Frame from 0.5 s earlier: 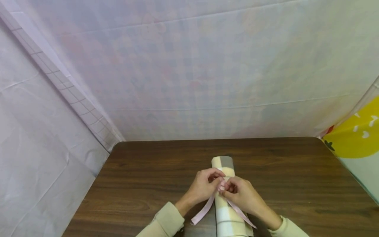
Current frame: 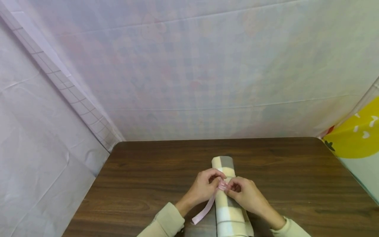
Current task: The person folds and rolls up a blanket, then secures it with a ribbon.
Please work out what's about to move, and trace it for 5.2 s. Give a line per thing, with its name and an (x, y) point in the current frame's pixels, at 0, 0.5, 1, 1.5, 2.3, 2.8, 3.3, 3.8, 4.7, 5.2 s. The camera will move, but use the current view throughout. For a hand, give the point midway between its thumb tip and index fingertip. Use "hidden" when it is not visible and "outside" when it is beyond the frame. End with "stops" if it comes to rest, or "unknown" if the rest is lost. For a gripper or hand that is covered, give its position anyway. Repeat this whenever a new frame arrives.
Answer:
left hand: (227, 177) (230, 183) (230, 185) (229, 183) (229, 180) (228, 179) (226, 180) (226, 180) (220, 176) (218, 179)
right hand: (231, 189) (236, 187) (233, 181) (232, 181) (233, 181) (231, 180) (236, 176) (235, 179) (238, 181) (242, 184)

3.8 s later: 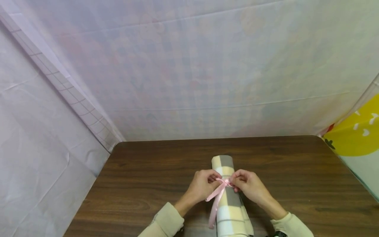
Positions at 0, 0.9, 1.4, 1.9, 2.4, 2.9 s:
left hand: (226, 179) (221, 175) stops
right hand: (235, 178) (238, 180) stops

